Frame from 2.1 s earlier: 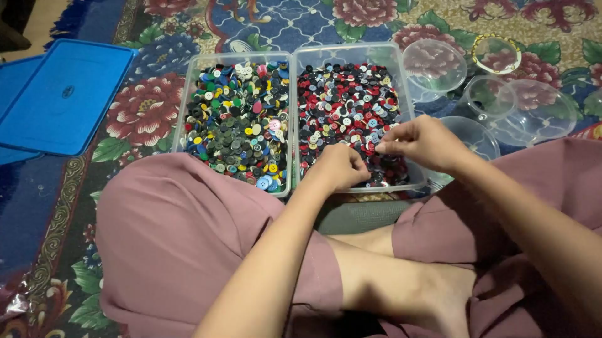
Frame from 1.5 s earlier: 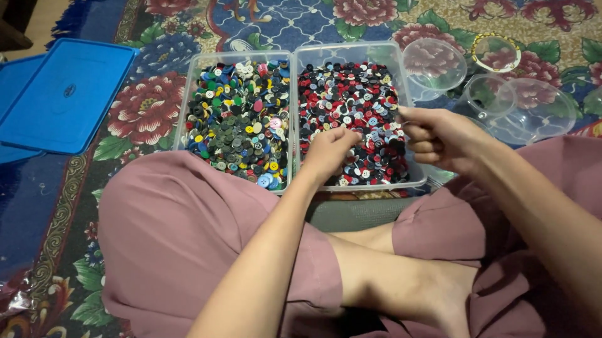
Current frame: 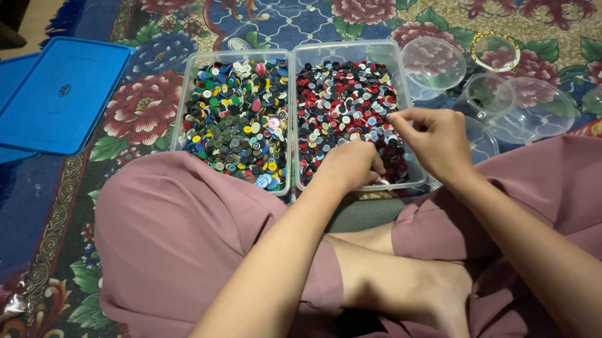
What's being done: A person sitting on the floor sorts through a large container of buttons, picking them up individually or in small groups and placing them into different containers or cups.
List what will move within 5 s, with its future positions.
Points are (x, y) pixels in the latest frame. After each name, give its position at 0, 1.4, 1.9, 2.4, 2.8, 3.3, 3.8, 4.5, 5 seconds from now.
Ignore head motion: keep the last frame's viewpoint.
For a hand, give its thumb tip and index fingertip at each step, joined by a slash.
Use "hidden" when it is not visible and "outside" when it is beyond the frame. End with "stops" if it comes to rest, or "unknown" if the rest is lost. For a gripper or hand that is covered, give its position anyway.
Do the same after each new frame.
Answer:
left hand: (376, 177)/(381, 175) (324, 150)/(326, 149) (324, 154)/(327, 153) (358, 120)/(358, 123) (341, 121)/(348, 117) (355, 140)/(355, 151) (335, 140)/(338, 123) (347, 146)/(354, 139) (353, 147)/(350, 141)
right hand: (394, 120)/(389, 121) (359, 155)/(357, 150) (358, 155)/(355, 152) (386, 95)/(358, 124) (375, 115)/(364, 122) (403, 105)/(389, 131) (364, 142)/(359, 136) (372, 144)/(371, 138) (369, 143)/(370, 130)

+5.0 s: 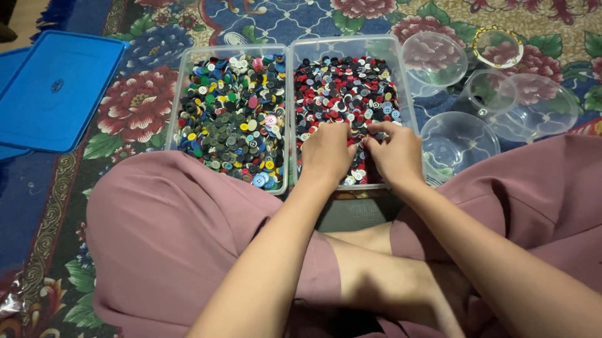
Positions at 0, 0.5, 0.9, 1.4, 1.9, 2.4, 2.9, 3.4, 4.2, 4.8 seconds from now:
left hand: (351, 147)/(348, 140) (351, 142)/(352, 136) (353, 142)/(352, 133) (357, 129)/(354, 131) (360, 137)/(359, 137) (336, 107)/(338, 105) (332, 93)/(333, 86) (339, 93)/(341, 86) (343, 79)/(343, 80) (401, 57)/(396, 75)
right hand: (367, 142)/(368, 129) (367, 137)/(365, 129) (392, 121)/(384, 140) (391, 115)/(382, 120) (373, 132)/(365, 134) (386, 122)/(381, 143) (384, 116)/(384, 146) (382, 113)/(381, 143) (383, 110)/(381, 140) (467, 79)/(446, 109)

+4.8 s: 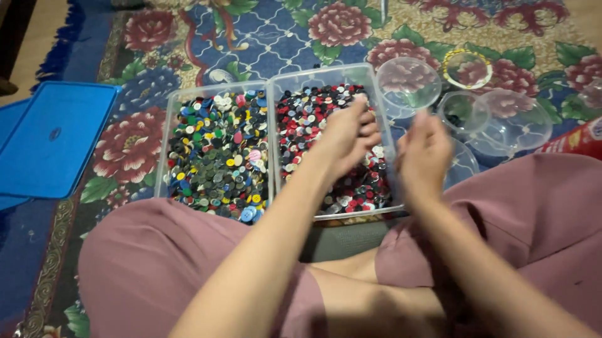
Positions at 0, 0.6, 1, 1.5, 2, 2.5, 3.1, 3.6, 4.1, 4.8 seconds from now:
first handful of black buttons: hidden hidden (487, 107) (466, 116) (447, 125) stops
left hand: (363, 92)/(359, 110) (478, 66)/(477, 86) (480, 72)/(484, 85) (500, 90)/(498, 96) (381, 10)/(376, 20) outside outside (286, 67)/(284, 77) (275, 68)/(291, 84) (306, 145)/(310, 138)
right hand: (425, 112)/(409, 141) (511, 72)/(490, 87) (532, 76)/(528, 77) (511, 90)/(530, 83) (509, 89)/(525, 75) (372, 166)/(365, 154) (356, 167)/(347, 158) (315, 103)/(332, 87) (338, 62)/(324, 76) (361, 142)/(346, 131)

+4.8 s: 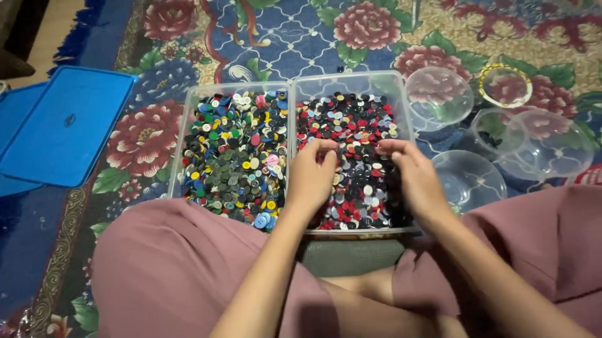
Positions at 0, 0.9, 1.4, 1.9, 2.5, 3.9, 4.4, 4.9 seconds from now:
left hand: (335, 157)/(339, 150) (348, 189)/(347, 180) (353, 185)/(354, 181) (354, 166)/(350, 171) (354, 191)/(351, 186) (351, 192)/(353, 193) (347, 155)/(356, 161) (364, 202)/(367, 194)
right hand: (395, 158)/(378, 145) (362, 199)/(357, 177) (374, 178)/(371, 175) (405, 152)/(392, 157) (374, 190)/(365, 178) (382, 193)/(377, 186) (410, 147)/(398, 159) (389, 190)/(389, 183)

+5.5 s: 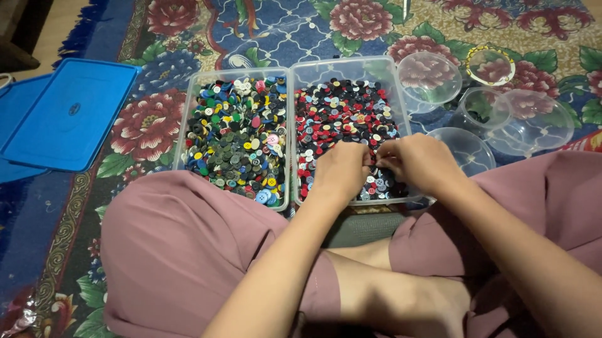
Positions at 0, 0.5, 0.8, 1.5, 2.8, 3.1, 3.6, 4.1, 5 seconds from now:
small bunch of dark buttons: hidden (332, 154) hidden hidden hidden (325, 164) hidden hidden hidden
left hand: (362, 166)/(365, 169) (327, 123)/(340, 133) (359, 162)/(360, 164) (360, 142)/(356, 148) (357, 162)/(348, 168) (323, 143)/(328, 147) (333, 154)/(336, 147) (345, 168)/(348, 173) (339, 181)/(340, 170)
right hand: (386, 163)/(384, 161) (430, 116)/(431, 134) (394, 127)/(386, 136) (381, 168)/(379, 164) (398, 131)/(385, 139) (365, 156)/(369, 163) (373, 152)/(374, 152) (392, 141)/(381, 141) (355, 163)/(354, 162)

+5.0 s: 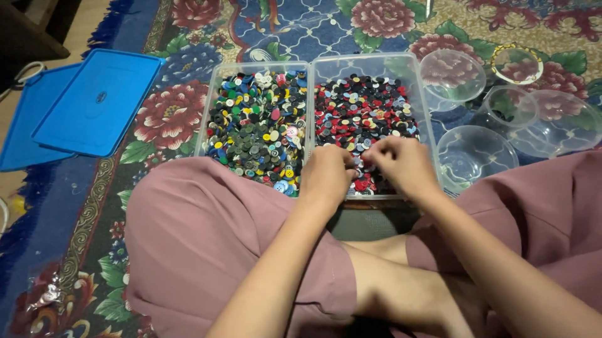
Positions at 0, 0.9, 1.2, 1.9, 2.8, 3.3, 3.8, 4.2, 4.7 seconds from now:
handful of black buttons: hidden hidden hidden (435, 155) hidden hidden hidden (410, 158) hidden
left hand: (353, 175)/(355, 165) (348, 146)/(349, 152) (348, 169)/(350, 165) (337, 129)/(339, 138) (352, 126)/(356, 124) (356, 117)/(359, 116) (369, 114)/(369, 115) (388, 123)/(377, 142) (386, 125)/(393, 117)
right hand: (369, 158)/(369, 157) (364, 172)/(368, 165) (366, 176)/(369, 172) (437, 122)/(433, 138) (360, 136)/(366, 124) (369, 118)/(370, 117) (380, 108)/(392, 124) (403, 143)/(402, 149) (407, 136)/(425, 163)

